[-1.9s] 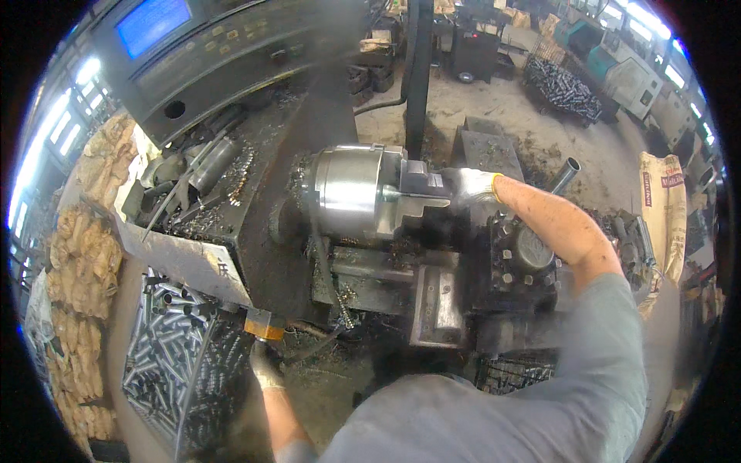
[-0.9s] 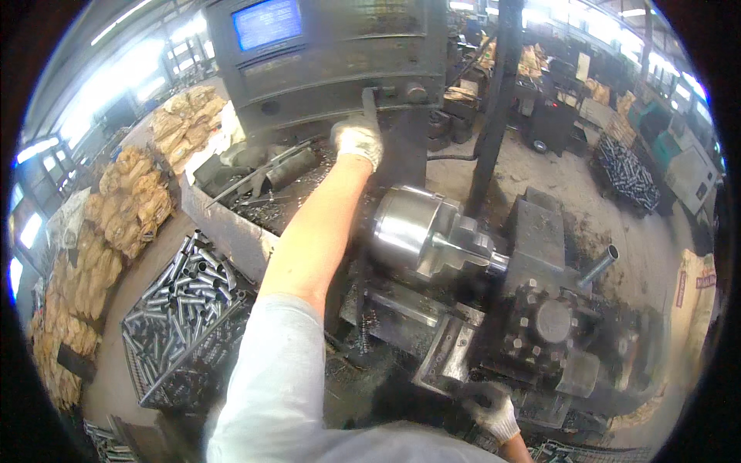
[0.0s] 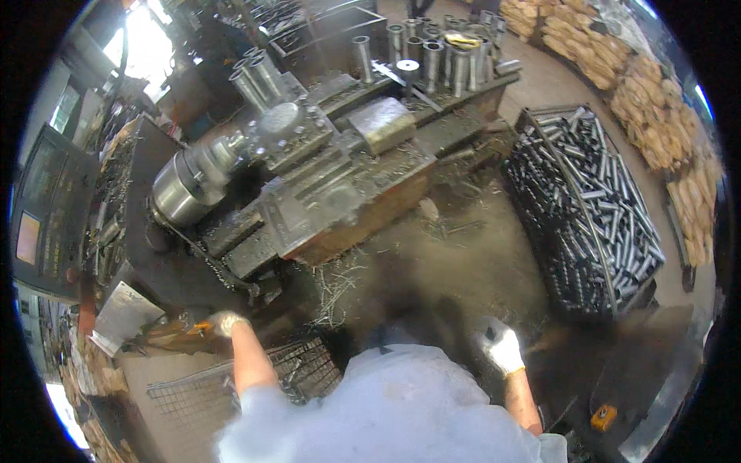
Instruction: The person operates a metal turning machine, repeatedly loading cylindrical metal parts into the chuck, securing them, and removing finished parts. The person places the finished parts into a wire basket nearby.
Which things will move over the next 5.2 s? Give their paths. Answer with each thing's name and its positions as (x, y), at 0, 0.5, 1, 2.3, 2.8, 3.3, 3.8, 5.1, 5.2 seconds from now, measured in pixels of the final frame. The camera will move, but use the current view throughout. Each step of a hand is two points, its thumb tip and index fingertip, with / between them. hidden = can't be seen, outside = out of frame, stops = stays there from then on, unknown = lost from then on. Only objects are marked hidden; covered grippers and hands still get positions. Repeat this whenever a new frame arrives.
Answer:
steel tube: (235, 142) (235, 142) (235, 142) (235, 142) (238, 141) (241, 115) (275, 227) (320, 173) (320, 173)
split metal sleeve half: hidden hidden hidden hidden hidden (248, 121) (294, 233) (248, 267) (238, 266)
split metal sleeve half: hidden hidden hidden hidden hidden (238, 113) (286, 225) (274, 214) (274, 214)
left hand: (211, 311)/(222, 313) (209, 348)/(203, 346) (265, 321)/(271, 315) (302, 337)/(303, 338) (191, 218)/(173, 213) (182, 179)/(163, 174) (279, 223)/(280, 220) (223, 265)/(241, 247) (219, 252)/(225, 245)
right hand: (476, 337)/(480, 323) (456, 293)/(457, 286) (570, 198)/(572, 192) (226, 101)/(230, 98) (256, 156)/(262, 148) (271, 100)/(267, 90) (300, 252)/(312, 229) (255, 73)/(260, 64) (244, 74)/(249, 64)

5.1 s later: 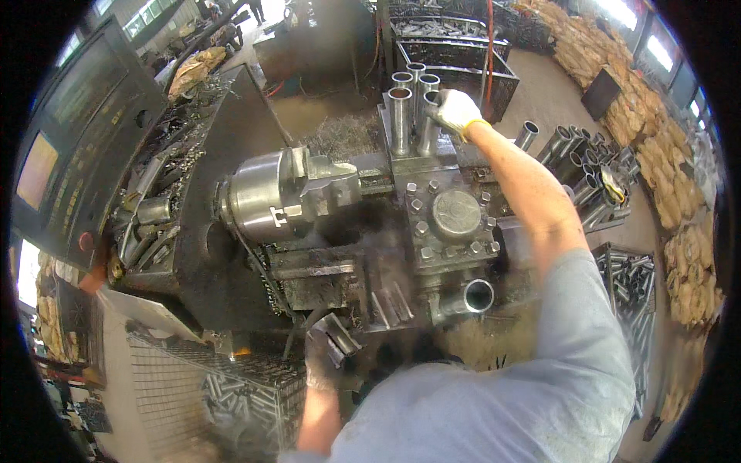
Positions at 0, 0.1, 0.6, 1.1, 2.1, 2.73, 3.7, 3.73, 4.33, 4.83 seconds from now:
steel tube: (463, 300) (463, 300) (463, 300) (463, 300) (463, 300) (463, 300) (463, 300) (470, 304) outside outside
steel tube: (430, 123) (426, 117) (322, 308) (359, 292) (386, 185) (373, 181) (373, 181) (373, 181) hidden hidden
split metal sleeve half: (336, 339) (326, 337) (312, 309) (353, 291) hidden hidden hidden hidden hidden hidden
split metal sleeve half: (391, 306) (391, 306) (387, 305) (360, 287) hidden hidden hidden hidden hidden hidden
left hand: (312, 333)/(328, 305) (313, 320)/(311, 297) (310, 281)/(314, 277) (317, 283)/(340, 259) (229, 370)/(244, 369) (199, 360)/(181, 362) (388, 407)/(380, 404) (391, 413)/(383, 409) outside outside
right hand: (423, 109)/(428, 99) (420, 112)/(426, 99) (381, 313)/(386, 285) (349, 319)/(369, 292) (405, 200)/(405, 182) (492, 173)/(489, 158) (471, 307)/(474, 283) (464, 305)/(465, 290) outside outside

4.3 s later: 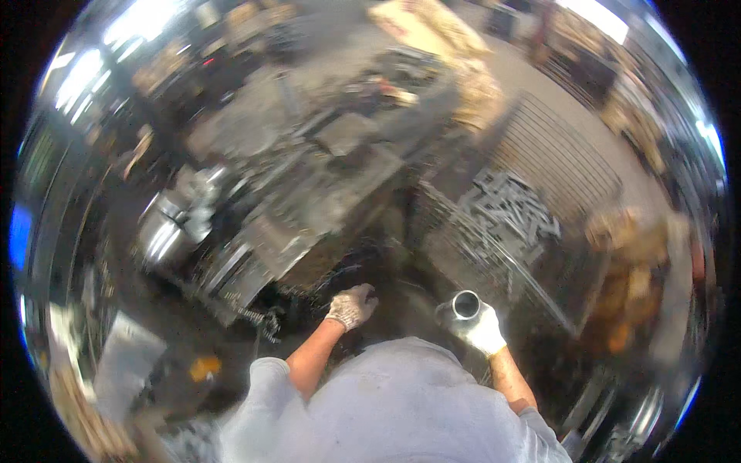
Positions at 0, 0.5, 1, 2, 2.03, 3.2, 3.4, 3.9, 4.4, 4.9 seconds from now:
steel tube: (217, 176) (217, 176) (217, 176) (217, 176) (217, 176) (268, 230) (291, 246) (477, 186) hidden hidden
steel tube: (460, 310) (318, 191) (307, 179) (307, 179) (307, 179) (307, 179) (307, 179) (307, 179) (256, 271) (232, 227)
split metal sleeve half: hidden hidden hidden hidden hidden (263, 236) (292, 249) (273, 277) (267, 284) (242, 235)
split metal sleeve half: hidden hidden hidden hidden hidden (267, 224) (295, 238) (288, 235) (282, 232) (248, 222)
left hand: (377, 301)/(369, 291) (243, 389)/(246, 395) (224, 400)/(218, 408) (256, 225)/(240, 215) (254, 229)/(237, 218) (252, 222)/(260, 218) (274, 238)/(280, 235) (246, 266)/(263, 250) (246, 260)/(265, 253) (214, 234)/(233, 217)
right hand: (443, 316)/(451, 306) (320, 211)/(319, 193) (264, 115)/(255, 111) (221, 159)/(219, 152) (226, 168)/(224, 159) (265, 242)/(271, 238) (294, 259)/(295, 249) (477, 193)/(477, 170) (300, 252)/(283, 236) (243, 250)/(252, 230)

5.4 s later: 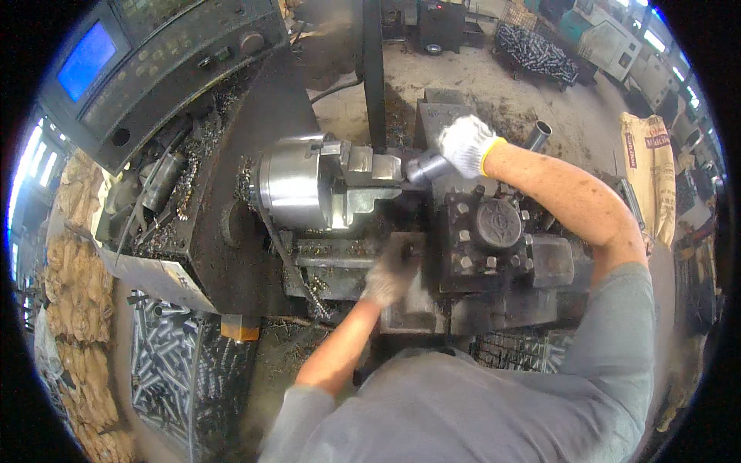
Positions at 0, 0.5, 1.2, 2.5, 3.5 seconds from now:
steel tube: (431, 166) (424, 177) (398, 184) hidden hidden
left hand: (412, 259)/(412, 244) (242, 346)/(250, 340) (228, 313)/(206, 305) outside (260, 460)/(266, 460)
right hand: (462, 166)/(452, 147) (455, 203)/(454, 187) (481, 286)/(475, 269) (325, 415)/(324, 411) (189, 390)/(185, 378)

